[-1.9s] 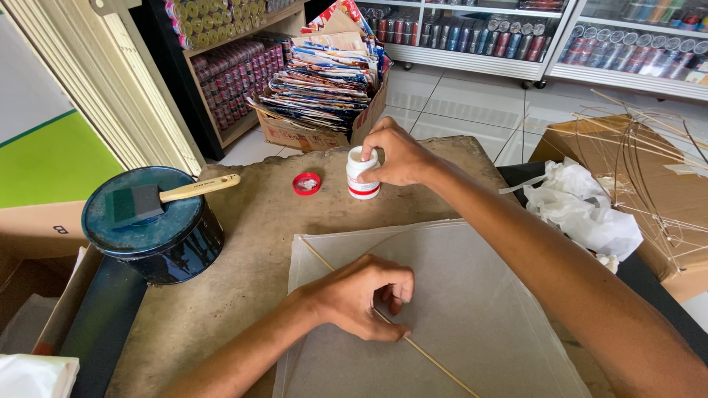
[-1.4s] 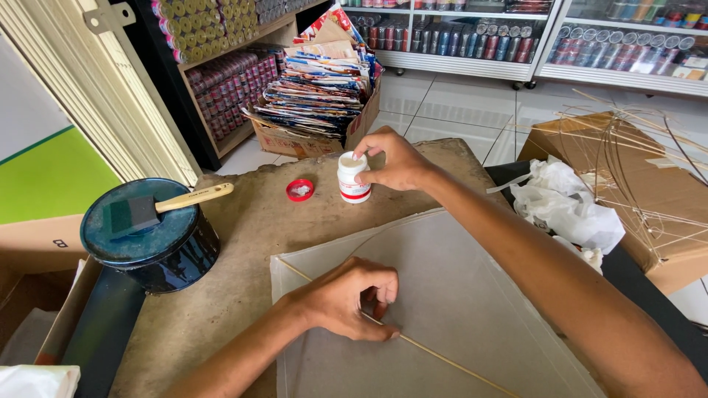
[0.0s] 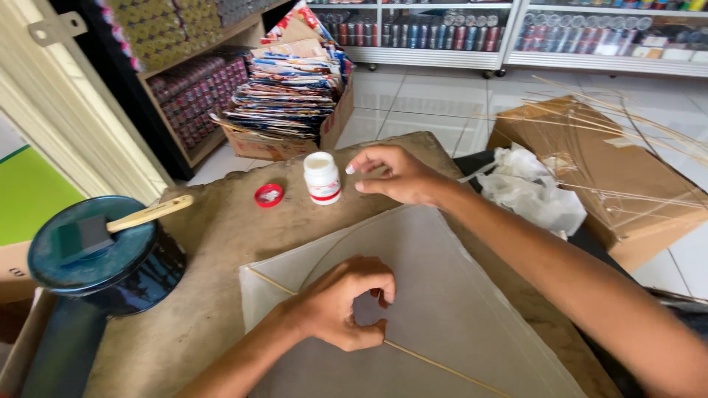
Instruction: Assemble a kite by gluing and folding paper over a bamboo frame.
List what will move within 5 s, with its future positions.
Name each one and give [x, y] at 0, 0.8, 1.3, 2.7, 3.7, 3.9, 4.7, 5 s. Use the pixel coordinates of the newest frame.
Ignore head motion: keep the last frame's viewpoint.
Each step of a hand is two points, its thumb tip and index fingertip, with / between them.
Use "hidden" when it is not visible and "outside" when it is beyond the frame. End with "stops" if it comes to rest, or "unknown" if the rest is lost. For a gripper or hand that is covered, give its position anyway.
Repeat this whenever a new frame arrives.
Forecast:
white paper kite with bamboo frame: [387, 326] [392, 302] [394, 294] [389, 291] stops
left hand: [380, 324]/[381, 307] [474, 360]/[506, 312] [468, 349]/[497, 314] [451, 336]/[480, 309] [441, 334]/[476, 308] [441, 332]/[475, 308] [441, 334]/[481, 309] [441, 332]/[482, 307]
right hand: [358, 186]/[350, 174] [547, 322]/[524, 299] [536, 325]/[509, 300] [525, 326]/[502, 297] [531, 315]/[500, 301] stops

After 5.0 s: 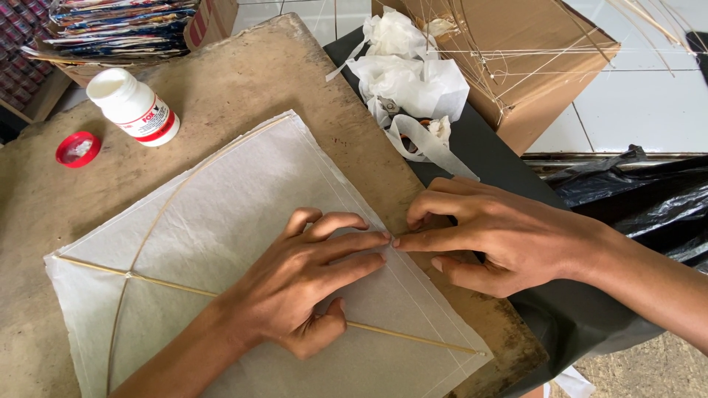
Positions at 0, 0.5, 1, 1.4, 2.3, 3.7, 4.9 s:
white paper kite with bamboo frame: [246, 279] [241, 277] [238, 270] [237, 272] [230, 275] stops
left hand: [328, 311]/[377, 266] [326, 309]/[374, 264] [325, 299]/[369, 262] [325, 301]/[372, 263] [315, 297]/[360, 266] stops
right hand: [438, 264]/[396, 252] [438, 258]/[395, 252] [436, 251]/[393, 246] [435, 254]/[393, 248] [450, 294]/[429, 296] [468, 329]/[440, 307] [490, 351]/[478, 340]

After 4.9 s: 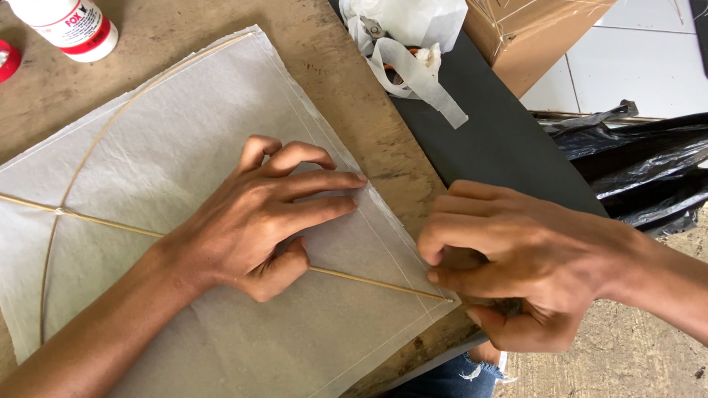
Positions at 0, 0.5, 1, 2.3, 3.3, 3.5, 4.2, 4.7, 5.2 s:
white paper kite with bamboo frame: [190, 219] [205, 215] [223, 216] [254, 230] [254, 230] [254, 230] [254, 230] [221, 220] [224, 212]
left hand: [291, 246]/[345, 213] [301, 250]/[351, 210] [303, 244]/[358, 204] [78, 64]/[22, 10] [114, 75]/[72, 38] [130, 78]/[90, 43] [351, 194]/[365, 180] [417, 264]/[431, 236] [422, 248]/[431, 232]
right hand: [475, 306]/[463, 294] [450, 220]/[414, 223] [410, 253]/[387, 215] [110, 26]/outside [130, 38]/outside [158, 42]/outside [428, 169]/[394, 130] [486, 239]/[462, 201] [487, 252]/[461, 234]

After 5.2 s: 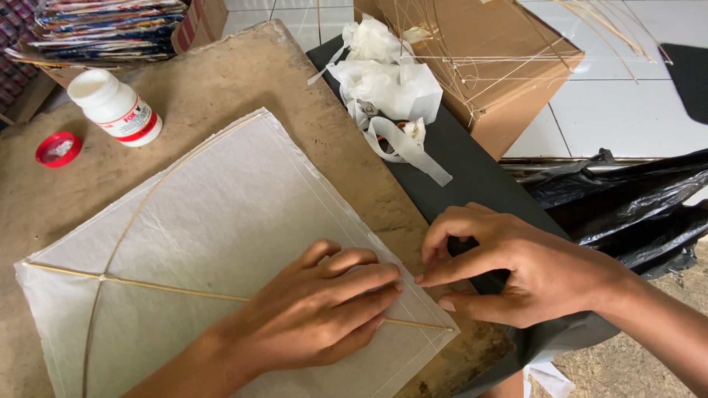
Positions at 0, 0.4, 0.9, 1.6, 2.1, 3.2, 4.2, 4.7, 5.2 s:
left hand: [385, 306]/[392, 291] [382, 304]/[391, 295] [379, 303]/[385, 296] [376, 303]/[385, 296] stops
right hand: [440, 307]/[415, 293] [440, 309]/[410, 289] [438, 314]/[409, 278] [440, 298]/[411, 286] [455, 303]/[411, 292] [457, 305]/[411, 297] [453, 315]/[417, 308] [469, 337]/[439, 336] [484, 355]/[454, 348]

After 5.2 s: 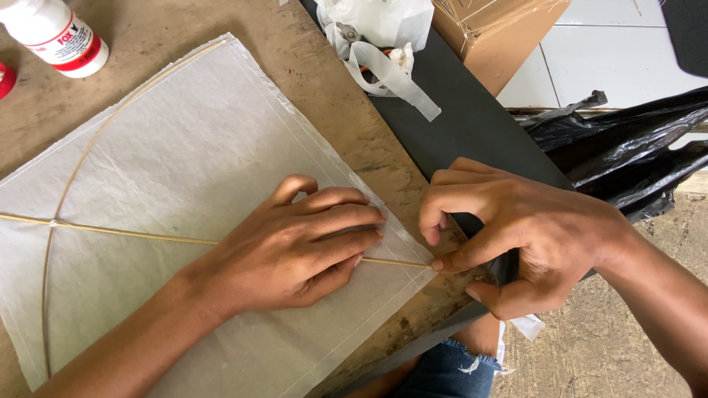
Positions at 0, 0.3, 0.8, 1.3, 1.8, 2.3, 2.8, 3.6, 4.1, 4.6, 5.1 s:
right hand: [474, 292]/[443, 287] [470, 274]/[426, 277] [474, 289]/[460, 288] [469, 283]/[457, 285] [469, 284]/[477, 284] [471, 289]/[434, 267] [465, 305]/[462, 290] [475, 288]/[444, 279] [457, 283]/[402, 256] [476, 299]/[449, 299] [467, 286]/[425, 280]

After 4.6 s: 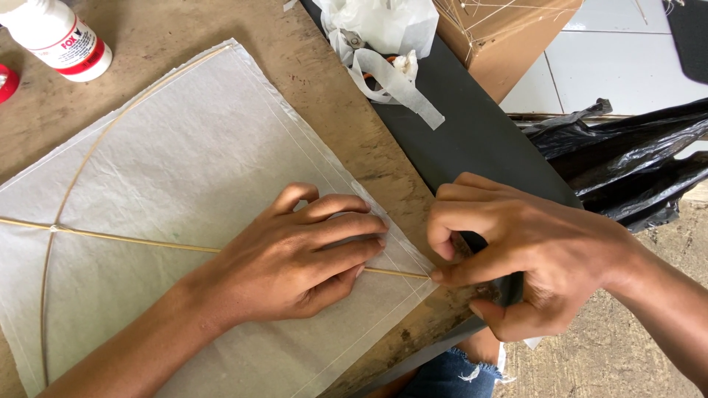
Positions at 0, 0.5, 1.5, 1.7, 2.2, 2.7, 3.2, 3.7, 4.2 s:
white paper kite with bamboo frame: [189, 230] [190, 230] [194, 244] [190, 246] [188, 246] [197, 248] [201, 249] [213, 245] [216, 244]
left hand: [361, 255]/[371, 254] [363, 253]/[374, 254] [388, 268]/[382, 257] [386, 272]/[383, 259] [383, 278]/[367, 277] [385, 269]/[362, 277] [381, 265]/[361, 276] [388, 265]/[374, 263] [392, 264]/[375, 257]
right hand: [478, 305]/[450, 304] [469, 292]/[427, 285] [441, 240]/[432, 216] [439, 222]/[449, 202] [429, 220]/[435, 205] [428, 223]/[423, 193] [418, 222]/[387, 185] [403, 231]/[382, 176] [396, 225]/[379, 170]

